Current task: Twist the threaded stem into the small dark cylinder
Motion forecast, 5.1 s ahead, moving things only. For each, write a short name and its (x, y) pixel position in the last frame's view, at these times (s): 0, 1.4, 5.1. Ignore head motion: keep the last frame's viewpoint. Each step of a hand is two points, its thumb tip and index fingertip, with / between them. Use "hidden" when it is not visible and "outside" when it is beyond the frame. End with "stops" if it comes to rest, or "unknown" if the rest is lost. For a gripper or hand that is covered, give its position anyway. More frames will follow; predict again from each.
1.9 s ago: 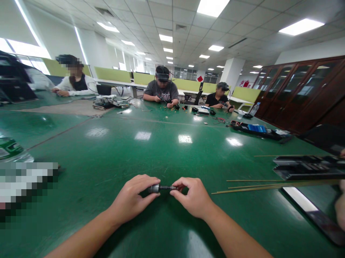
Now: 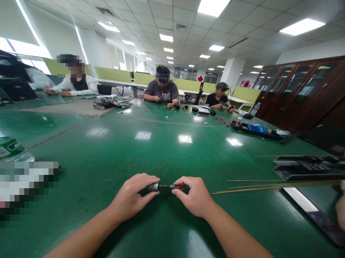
small dark cylinder with silver band: (153, 187) (152, 186) (112, 184)
left hand: (155, 192)/(160, 181) (154, 190)/(159, 180) (119, 190)/(117, 173)
right hand: (174, 191)/(174, 188) (176, 190)/(174, 188) (170, 203)/(168, 191)

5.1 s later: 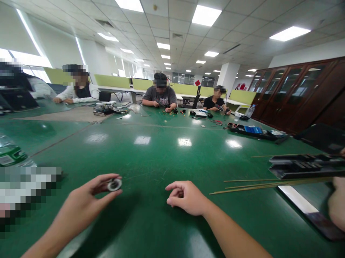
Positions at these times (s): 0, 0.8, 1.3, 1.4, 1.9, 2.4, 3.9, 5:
small dark cylinder with silver band: (114, 185) (159, 194) stops
left hand: (120, 190)/(118, 175) (161, 198)/(165, 190) (162, 199)/(166, 190) (162, 199)/(166, 190) (162, 199)/(166, 190) (161, 199)/(165, 190) (160, 198)/(164, 189) (159, 197)/(163, 187)

